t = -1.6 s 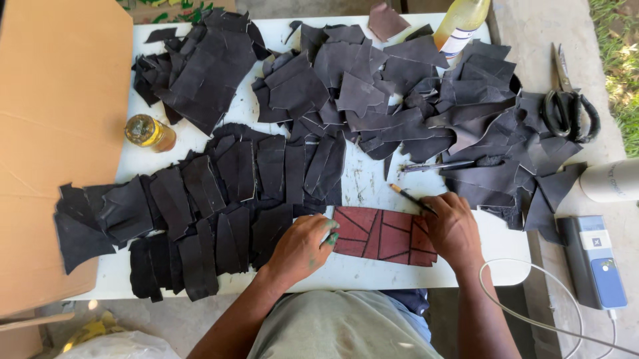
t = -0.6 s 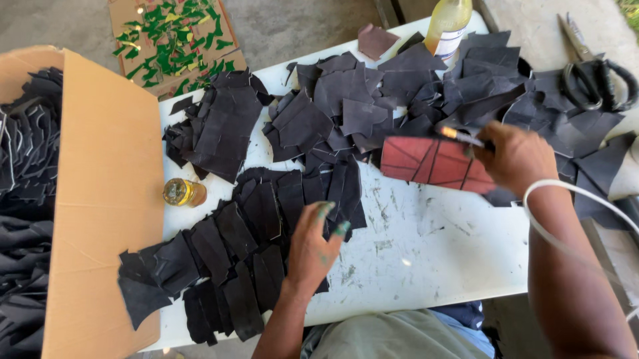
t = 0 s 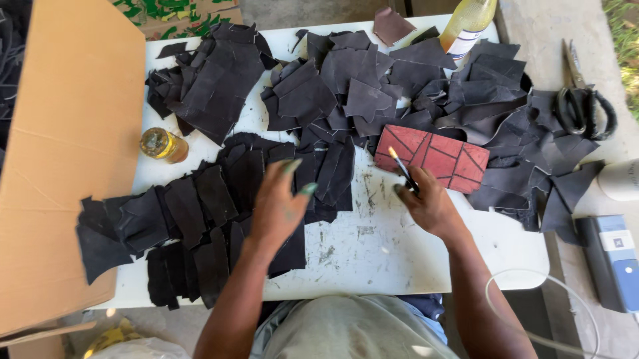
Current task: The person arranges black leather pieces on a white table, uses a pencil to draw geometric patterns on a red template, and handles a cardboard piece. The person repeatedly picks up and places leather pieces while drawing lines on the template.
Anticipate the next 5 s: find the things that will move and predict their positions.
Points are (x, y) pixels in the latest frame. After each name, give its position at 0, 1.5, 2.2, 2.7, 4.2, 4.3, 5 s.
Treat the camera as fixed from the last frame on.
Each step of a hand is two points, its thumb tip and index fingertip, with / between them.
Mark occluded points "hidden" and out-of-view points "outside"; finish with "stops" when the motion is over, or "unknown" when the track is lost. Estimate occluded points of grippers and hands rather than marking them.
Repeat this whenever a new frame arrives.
black pencil with orange end: (404, 171) (430, 117) stops
black leather patchwork piece: (118, 231) (118, 231) (118, 231) (118, 231) (118, 231) (118, 231) (103, 225)
left hand: (313, 188)/(297, 160) (327, 269)/(329, 258) (264, 241)/(259, 233) (232, 235)/(225, 225) (173, 236)/(147, 221) (175, 235)/(152, 219) (130, 229)/(124, 215)
right hand: (399, 192)/(405, 180) (325, 222)/(316, 206) (300, 236)/(287, 218) (303, 236)/(289, 220) (248, 235)/(229, 214) (245, 233)/(225, 212) (233, 239)/(213, 217)

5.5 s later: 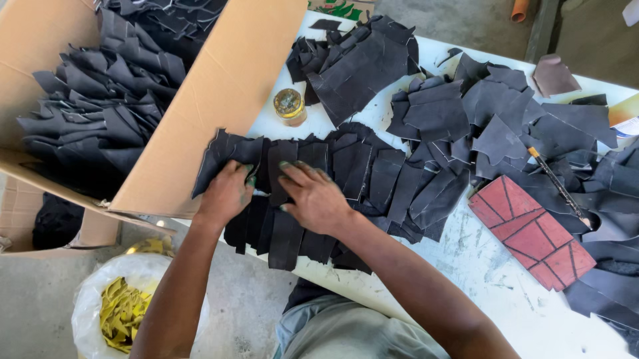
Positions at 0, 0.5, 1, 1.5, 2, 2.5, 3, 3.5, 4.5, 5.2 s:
red patterned template: (531, 232) (531, 232) (531, 232) (531, 232) (531, 232) (536, 240) (454, 278) (466, 270) (471, 261) (449, 267)
black leather patchwork piece: (228, 160) (222, 124) (394, 187) (509, 302) (495, 278) (473, 276) (488, 250) (472, 252) (449, 270) (467, 253)
left hand: (251, 184)/(249, 168) (197, 136)/(191, 123) (313, 180)/(310, 170) (428, 255)/(446, 246) (421, 239)/(422, 212) (416, 241)/(419, 235) (407, 208)/(424, 228) (409, 231)/(416, 228) (395, 224)/(399, 220) (401, 222)/(409, 231)
right hand: (286, 210)/(282, 177) (271, 209)/(262, 178) (402, 225)/(396, 203) (520, 314)/(509, 287) (526, 299)/(541, 288) (569, 268)/(575, 264) (488, 282)/(490, 274) (507, 279)/(504, 269) (515, 274)/(512, 266) (485, 271)/(487, 266)

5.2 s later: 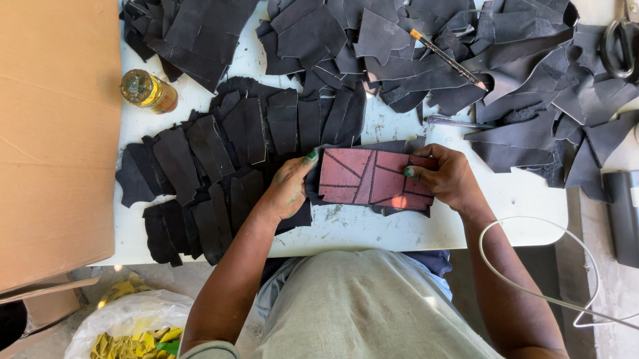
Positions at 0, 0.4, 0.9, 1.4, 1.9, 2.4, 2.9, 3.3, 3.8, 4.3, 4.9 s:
red patterned template: (376, 179) (402, 166) (370, 180) (362, 180) (366, 183) (368, 179) (359, 174) (360, 171) (360, 171) (411, 150) (385, 130)
black leather patchwork piece: (367, 165) (349, 185) (363, 162) (362, 151) (359, 151) (357, 147) (357, 145) (353, 154) (358, 156) (388, 132) (373, 134)
left hand: (310, 157)/(325, 162) (308, 161)/(317, 162) (296, 154)/(309, 159) (300, 163)/(313, 163) (300, 161)/(308, 162) (290, 158)/(306, 160) (292, 162)/(304, 161) (291, 163)/(299, 162) (323, 169)/(316, 158) (336, 136)/(336, 110) (319, 126)/(324, 115)
right hand: (411, 169)/(414, 163) (446, 161)/(441, 156) (407, 174)/(409, 167) (409, 175)/(408, 167) (405, 173)/(406, 163) (412, 171)/(411, 162) (402, 166)/(404, 160) (399, 163)/(401, 154) (395, 166)/(402, 155) (458, 185)/(431, 134) (421, 134)/(415, 117)

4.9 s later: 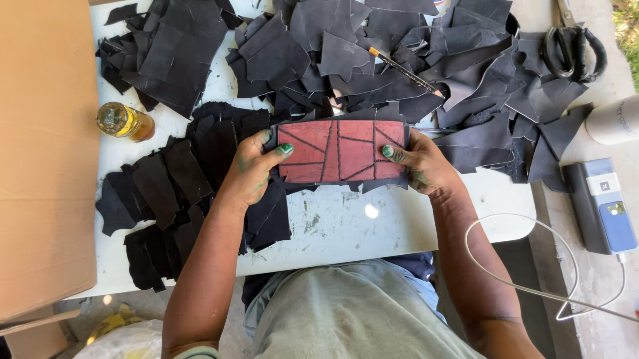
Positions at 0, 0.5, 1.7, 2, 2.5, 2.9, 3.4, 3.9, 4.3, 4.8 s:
red patterned template: (341, 151) (344, 152) (348, 152) (350, 148) (351, 153) (353, 153) (355, 160) (357, 164) (361, 170) (373, 201)
black leather patchwork piece: (341, 152) (342, 152) (346, 150) (344, 144) (343, 147) (345, 145) (351, 158) (355, 162) (358, 166) (370, 198)
left hand: (289, 148)/(293, 138) (298, 154)/(292, 145) (302, 162)/(295, 142) (284, 146)/(297, 140) (285, 146)/(290, 143) (268, 141)/(288, 148) (307, 161)/(302, 139) (309, 163)/(303, 140) (313, 171)/(304, 145) (327, 200)/(311, 171)
right hand: (385, 147)/(379, 132) (389, 145)/(381, 128) (395, 156)/(399, 123) (395, 154)/(403, 120) (390, 156)/(395, 123) (393, 158)/(399, 126) (399, 164)/(402, 130) (405, 163)/(412, 121) (412, 171)/(410, 150) (413, 200)/(426, 180)

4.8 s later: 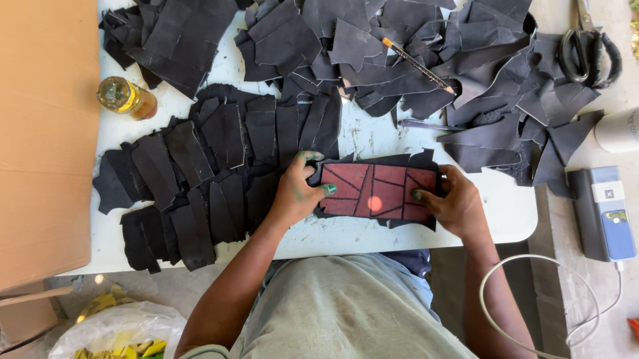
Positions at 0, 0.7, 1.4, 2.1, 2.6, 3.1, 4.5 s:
red patterned template: (377, 191) (380, 193) (379, 191) (378, 194) (389, 200) (395, 196) (359, 204)
black leather patchwork piece: (374, 187) (375, 189) (375, 192) (375, 192) (387, 197) (390, 193) (356, 202)
left hand: (331, 188)/(317, 158) (336, 196)/(323, 166) (338, 202)/(318, 164) (337, 203)/(319, 169) (346, 205)/(333, 167) stops
right hand: (417, 193)/(431, 174) (431, 231)/(440, 193) (430, 222)/(440, 192) (420, 190)/(444, 161) (427, 186)/(445, 166) (408, 166)/(407, 152) (395, 166)/(393, 149)

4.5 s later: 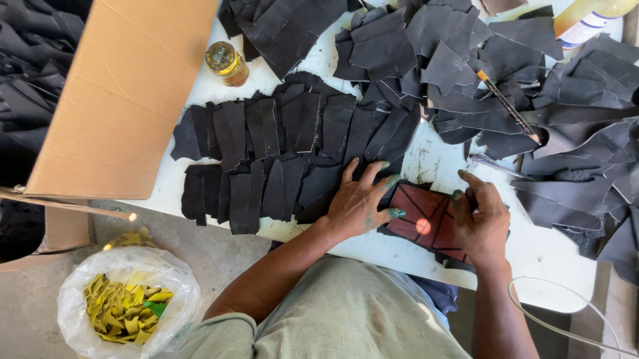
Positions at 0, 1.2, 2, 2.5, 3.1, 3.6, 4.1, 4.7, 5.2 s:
small amber jar with yellow label: (227, 64) (227, 64) (227, 64) (227, 64) (278, 63) (338, 17) (297, 34) stops
large cardboard box with flaps: (100, 95) (82, 138) (107, 134) (114, 132) (114, 131) (123, 121) (109, 137) (120, 131) (118, 135)
left hand: (399, 216)/(394, 176) (176, 181)/(158, 185) (163, 212)/(162, 207) (195, 180)/(189, 179) (194, 184)/(187, 182) (219, 192)/(210, 178) (231, 188)/(220, 171) (235, 181)/(229, 173) (188, 172)/(197, 169)
right hand: (459, 193)/(461, 176) (257, 188)/(244, 174) (212, 195)/(208, 187) (214, 186)/(204, 170) (296, 74)/(273, 41) (339, 37)/outside (234, 193)/(225, 182) (227, 157)/(226, 152) (209, 178)/(208, 172)

